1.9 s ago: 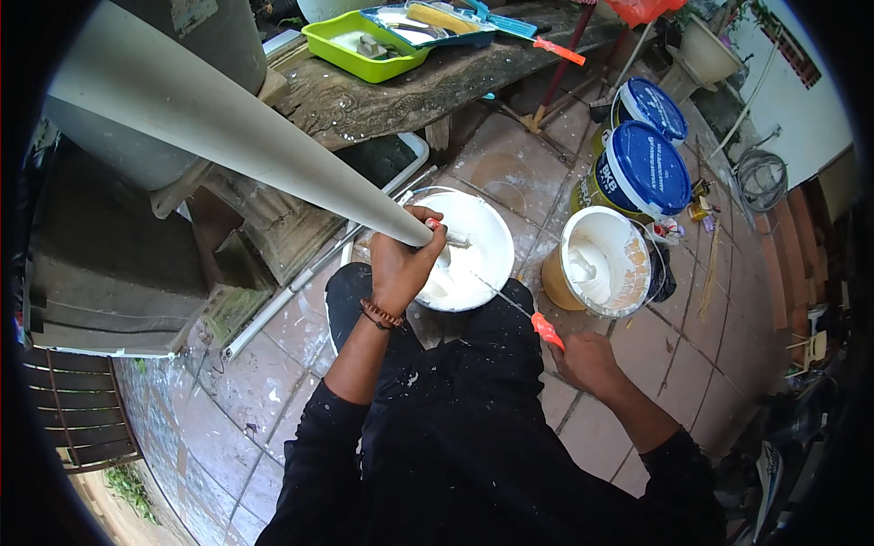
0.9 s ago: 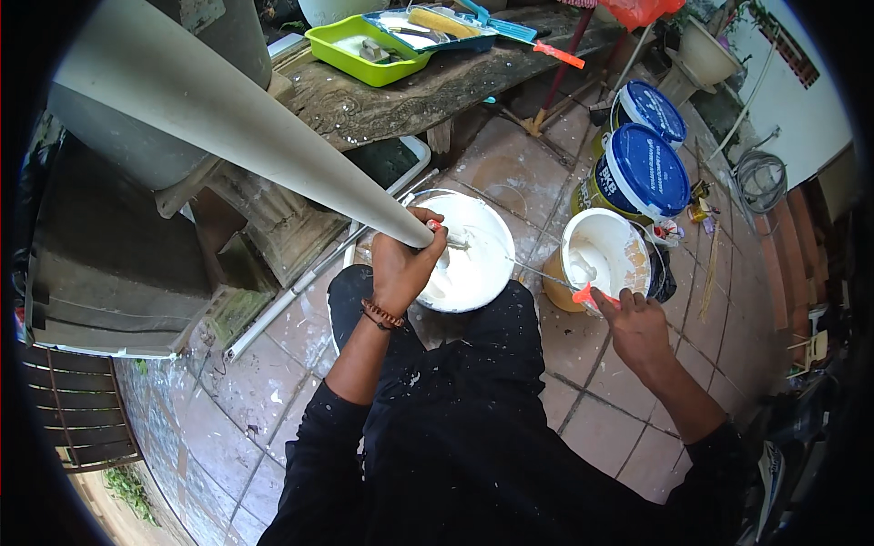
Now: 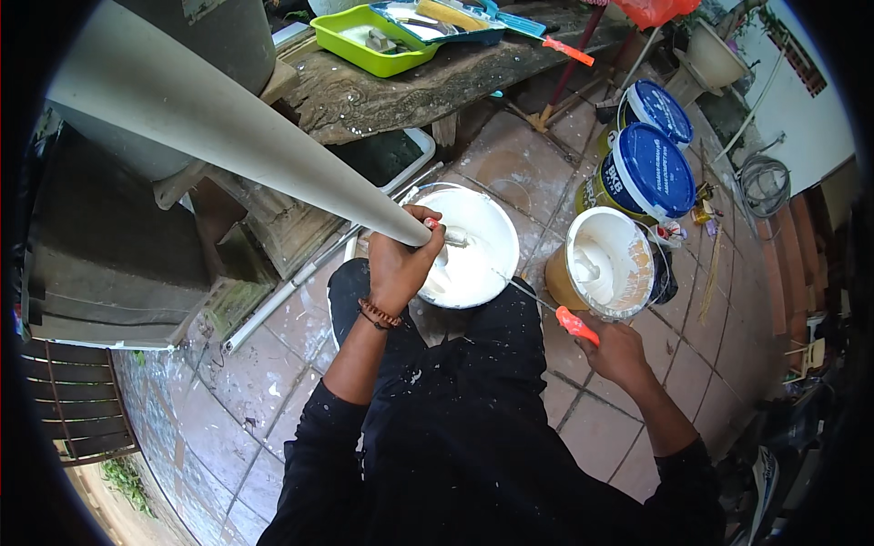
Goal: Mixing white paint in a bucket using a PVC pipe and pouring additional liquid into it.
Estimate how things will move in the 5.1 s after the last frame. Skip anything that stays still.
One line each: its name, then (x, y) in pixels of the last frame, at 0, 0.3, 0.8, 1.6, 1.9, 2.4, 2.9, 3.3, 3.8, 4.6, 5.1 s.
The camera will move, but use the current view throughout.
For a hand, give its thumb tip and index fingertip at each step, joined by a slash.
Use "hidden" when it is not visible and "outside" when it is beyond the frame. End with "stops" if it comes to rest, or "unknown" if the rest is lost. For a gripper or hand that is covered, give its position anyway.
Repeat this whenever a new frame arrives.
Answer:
grey PVC pipe bunched with a small paint tool: (266, 150) (267, 151) (268, 138) (267, 142) (258, 150) (255, 166) (257, 174) (261, 164) (257, 171) (258, 146) (259, 171)
paint roller with orange handle: (561, 315) (542, 313) (569, 302) (575, 284) (569, 287) (573, 325) (553, 325) (574, 301) (537, 321) (568, 296) (545, 318)
right hand: (580, 341)/(581, 315) (559, 336)/(562, 313) (594, 332)/(605, 315) (607, 304)/(604, 281) (595, 309)/(598, 289) (595, 349)/(606, 342) (572, 350)/(577, 343) (598, 319)/(600, 309) (552, 349)/(560, 330) (597, 318)/(601, 302) (563, 344)/(569, 325)

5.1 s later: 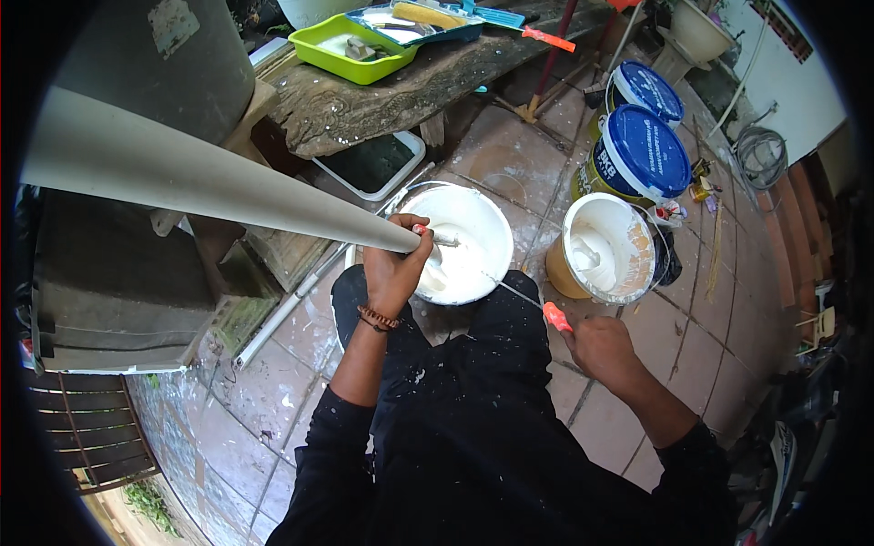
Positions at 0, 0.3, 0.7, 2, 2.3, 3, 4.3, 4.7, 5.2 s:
grey PVC pipe bunched with a small paint tool: (249, 191) (244, 198) (233, 215) (230, 279) (234, 300) (235, 315) (230, 290) (246, 292) (232, 242)
paint roller with orange handle: (546, 310) (547, 309) (604, 304) (567, 275) (541, 298) (563, 301) (555, 302) (541, 327) (515, 323)
left hand: (429, 232)/(423, 223) (424, 236)/(418, 227) (403, 229)/(397, 220) (415, 248)/(410, 238) (414, 251)/(409, 242) (415, 254)/(409, 244) (413, 240)/(407, 231) (406, 238)/(397, 228) (416, 205)/(406, 197)
right hand: (566, 334)/(571, 315) (567, 333)/(572, 311) (629, 338)/(630, 307) (592, 298)/(593, 276) (561, 318)/(570, 311) (587, 325)/(598, 309) (570, 328)/(580, 309) (557, 359)/(549, 341) (516, 358)/(522, 333)

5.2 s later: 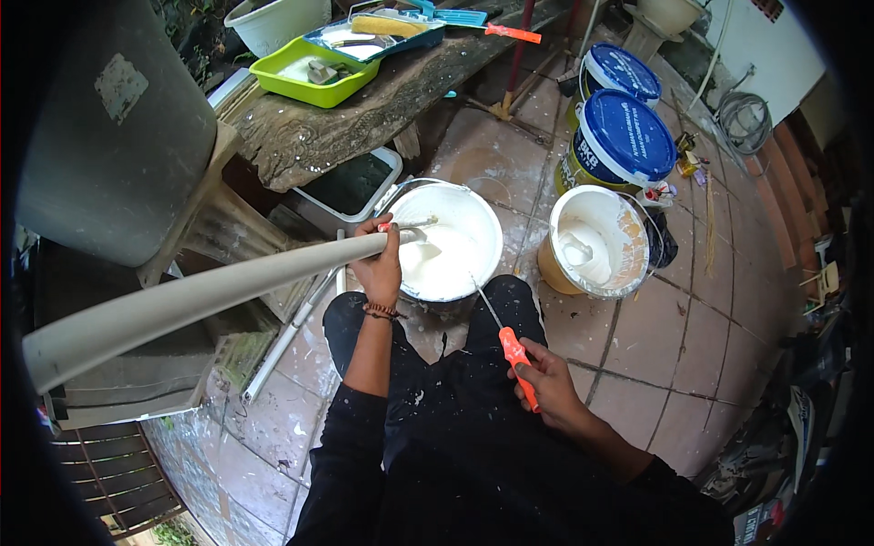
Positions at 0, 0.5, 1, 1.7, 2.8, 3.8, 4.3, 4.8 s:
grey PVC pipe bunched with a small paint tool: (218, 288) (247, 210) (273, 172) (284, 161) (305, 133) (335, 65) (344, 105) (354, 77)
paint roller with orange handle: (507, 336) (535, 266) (511, 245) stops
left hand: (394, 226)/(383, 219) (444, 166)/(435, 161) (467, 158)/(460, 151) (468, 160)/(461, 151) (469, 156)/(461, 148) (470, 140)/(465, 134) (468, 139)/(464, 133) (482, 135)/(477, 129)
right hand: (514, 367)/(519, 340) (540, 289)/(551, 269) (519, 285)/(531, 262) (639, 286)/(623, 285) (723, 393)/(716, 395) (602, 268)/(600, 225) (616, 173)/(623, 154) (608, 175)/(613, 162)

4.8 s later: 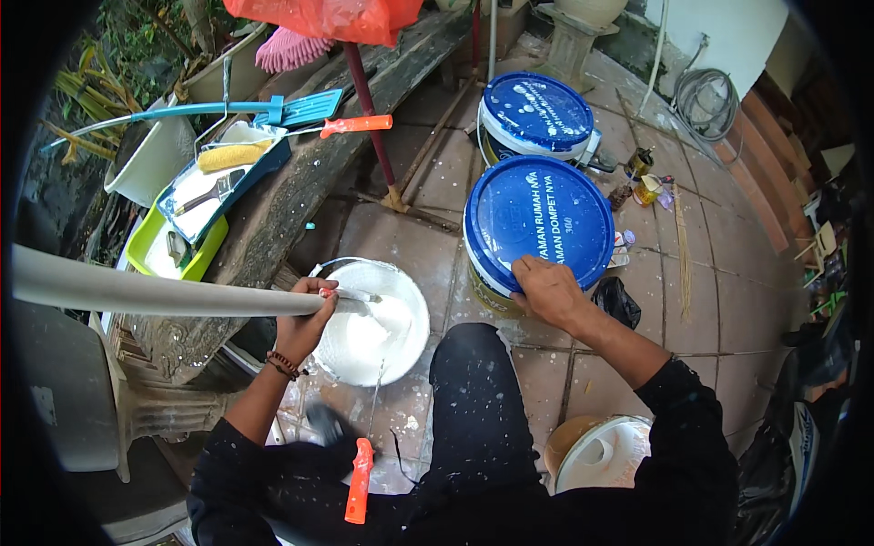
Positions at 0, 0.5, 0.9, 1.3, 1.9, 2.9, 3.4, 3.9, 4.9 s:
grey PVC pipe bunched with a small paint tool: (178, 296) (191, 255) (191, 267) (218, 258) (266, 252) (266, 256) (259, 250) (255, 241) (244, 237)
large branded paint pail: (526, 253) (536, 236) stops
blue pail lid: (539, 225) (604, 74) (532, 105) (530, 113) stops
clear plastic scoop: hidden hidden hidden hidden (582, 473) (593, 506) (605, 499) (611, 514) (614, 527)
left hand: (335, 298)/(331, 288) (338, 285)/(334, 276) (337, 286)/(332, 277) (335, 278)/(332, 270) (329, 267)/(327, 257) (332, 272)/(330, 262) (332, 268)/(329, 260) (343, 269)/(340, 261) (345, 276)/(340, 266)
right hand: (517, 295)/(523, 276) (621, 135)/(633, 112) (544, 141)/(543, 125) (596, 170)/(593, 146) (600, 478)/(600, 470) (585, 489)/(594, 488) (602, 482)/(613, 482) (601, 495)/(609, 495) (600, 513)/(612, 511)

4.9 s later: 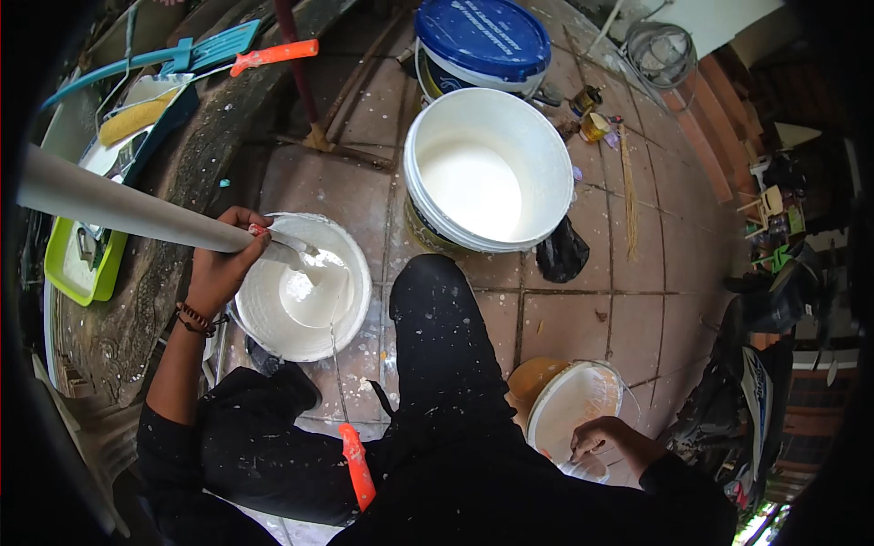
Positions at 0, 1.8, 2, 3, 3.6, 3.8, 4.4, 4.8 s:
grey PVC pipe bunched with a small paint tool: (148, 216) (135, 258) (134, 251) (130, 217) (132, 191) (141, 178) (250, 106) (230, 108)
clear plastic scoop: (587, 467) (487, 196) (484, 200) (487, 153) (513, 138) (514, 141) (518, 153) (514, 154)
right hand: (573, 457)/(584, 453) (505, 201)/(497, 193) (487, 206)/(484, 196) (519, 175)/(525, 166) (542, 166)/(546, 157) (543, 169)/(546, 160) (546, 183)/(551, 174) (544, 185)/(548, 175)

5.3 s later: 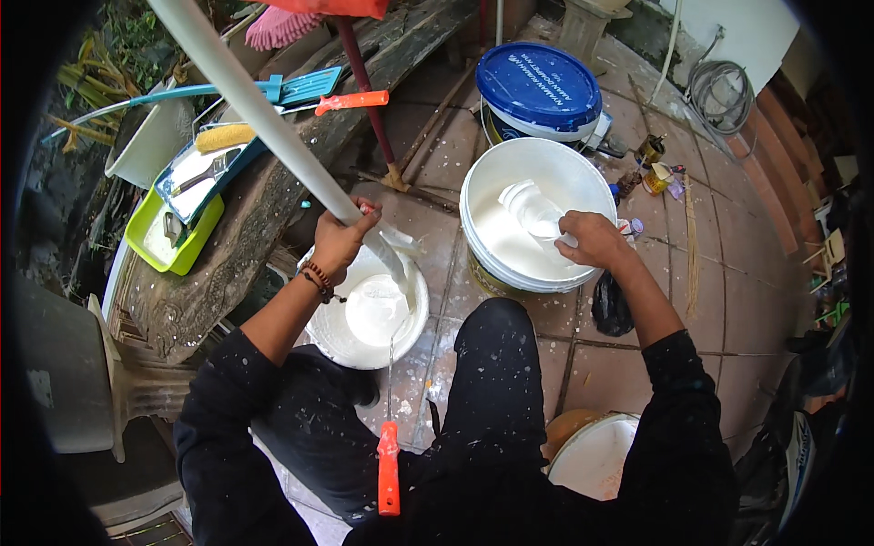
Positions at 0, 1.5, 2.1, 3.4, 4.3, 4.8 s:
grey PVC pipe bunched with a small paint tool: (273, 131) (295, 164) (283, 192) (289, 207) (271, 210) (257, 202)
small white mixing bucket: (365, 303) (408, 276) stops
clear plastic scoop: (537, 214) (539, 219) (546, 175) (453, 281) (447, 267) (422, 256)
left hand: (378, 212)/(371, 208) (381, 234)/(376, 227) (361, 249)/(358, 241) (350, 250)/(344, 243) (339, 245)/(332, 241) (335, 238)/(329, 233)
right hand: (561, 243)/(568, 233) (561, 241)/(567, 233) (582, 194)/(588, 183) (440, 283)/(443, 275) (437, 267)/(439, 258) (446, 269)/(448, 244)

